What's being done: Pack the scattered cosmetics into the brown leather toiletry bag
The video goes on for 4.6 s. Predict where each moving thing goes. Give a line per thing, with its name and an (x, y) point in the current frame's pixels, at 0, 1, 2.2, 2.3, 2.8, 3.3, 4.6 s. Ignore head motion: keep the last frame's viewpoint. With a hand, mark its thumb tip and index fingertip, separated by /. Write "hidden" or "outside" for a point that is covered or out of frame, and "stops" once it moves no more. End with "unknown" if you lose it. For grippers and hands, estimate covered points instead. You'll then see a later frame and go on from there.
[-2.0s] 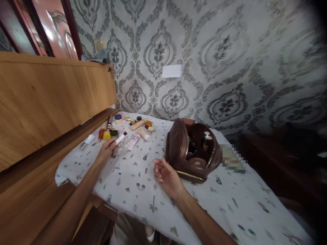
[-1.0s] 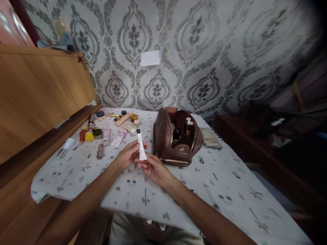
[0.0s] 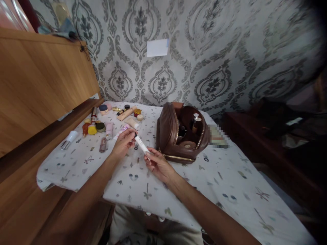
white tube with black cap: (142, 145) (140, 141) (188, 107) (189, 109) (189, 114) (193, 115) (192, 114)
left hand: (136, 133)/(136, 134) (131, 129)/(131, 128) (188, 99)/(191, 99) (189, 102)/(193, 102) (186, 109)/(192, 110) (188, 111)/(193, 112) (97, 125)/(101, 121)
right hand: (145, 153)/(146, 150) (151, 146)/(148, 151) (152, 145)/(146, 149) (153, 145)/(146, 150) (153, 144)/(146, 150) (153, 145)/(146, 150) (150, 147)/(145, 150)

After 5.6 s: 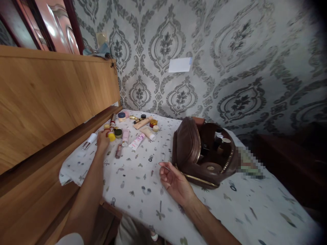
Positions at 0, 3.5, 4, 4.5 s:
yellow makeup sponge: (111, 137) (114, 144) stops

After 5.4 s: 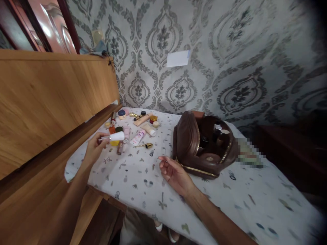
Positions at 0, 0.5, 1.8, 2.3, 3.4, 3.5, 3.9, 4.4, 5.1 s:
white bottle with silver cap: (112, 137) (156, 155) (223, 135) (223, 150) hidden hidden hidden (211, 148) (211, 148)
left hand: (109, 139)/(108, 137) (153, 154)/(153, 147) (217, 132)/(226, 132) (218, 146)/(225, 150) (215, 153)/(216, 150) (215, 152)/(216, 151) (216, 143)/(220, 147) (174, 135)/(178, 137) (129, 135)/(131, 135)
right hand: (165, 158)/(160, 158) (166, 159)/(158, 155) (170, 167)/(157, 166) (169, 169)/(156, 169) (167, 174)/(154, 172) (166, 175)/(154, 173) (166, 175)/(154, 173) (166, 170)/(155, 170) (166, 159)/(160, 160)

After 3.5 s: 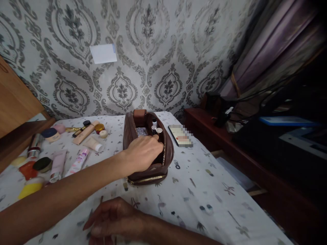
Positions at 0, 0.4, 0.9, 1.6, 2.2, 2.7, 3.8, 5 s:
gold tapered cosmetic stick: (126, 185) (126, 185) (126, 185) (126, 185) (86, 174) (90, 167) (93, 180) hidden
left hand: (154, 155)/(154, 153) (152, 146)/(156, 149) (101, 159)/(108, 157) (47, 173)/(56, 169) (91, 172)/(93, 174) (87, 162)/(95, 149) (91, 170)/(96, 164) (157, 139)/(154, 134)
right hand: (91, 236)/(84, 229) (90, 238)/(84, 231) (94, 222)/(88, 222) (95, 201)/(93, 199) (98, 202)/(95, 200) (103, 191)/(98, 193) (104, 193)/(105, 197) (103, 203)/(109, 200)

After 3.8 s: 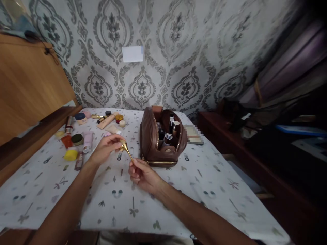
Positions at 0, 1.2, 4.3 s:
gold tapered cosmetic stick: (126, 150) hidden (174, 129)
left hand: (124, 143)/(125, 141) (177, 128)/(174, 125) (118, 132)/(119, 127)
right hand: (134, 159)/(131, 165) (132, 166)/(134, 168) (134, 162)/(137, 168)

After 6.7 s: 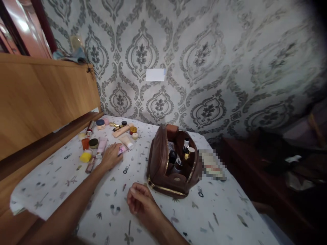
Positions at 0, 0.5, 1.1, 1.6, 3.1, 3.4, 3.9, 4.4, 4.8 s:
pink and white patterned tube: (122, 150) (115, 153) stops
dark red and silver bottle: (90, 129) (90, 129) (90, 129) (90, 129) (91, 126) (87, 124) (66, 144) (69, 151) (69, 151)
left hand: (120, 154)/(122, 146) (109, 141)/(110, 138) (86, 144)/(88, 141) (79, 147)/(82, 142) (97, 133)/(97, 130) (86, 128)/(87, 125) (69, 148)/(68, 144) unknown
right hand: (131, 188)/(132, 199) (116, 206)/(123, 215) (90, 193)/(94, 198) (90, 193)/(94, 198) (92, 194)/(95, 199) (90, 194)/(94, 199) (89, 195)/(94, 199) (90, 194)/(94, 199) (92, 195)/(93, 200)

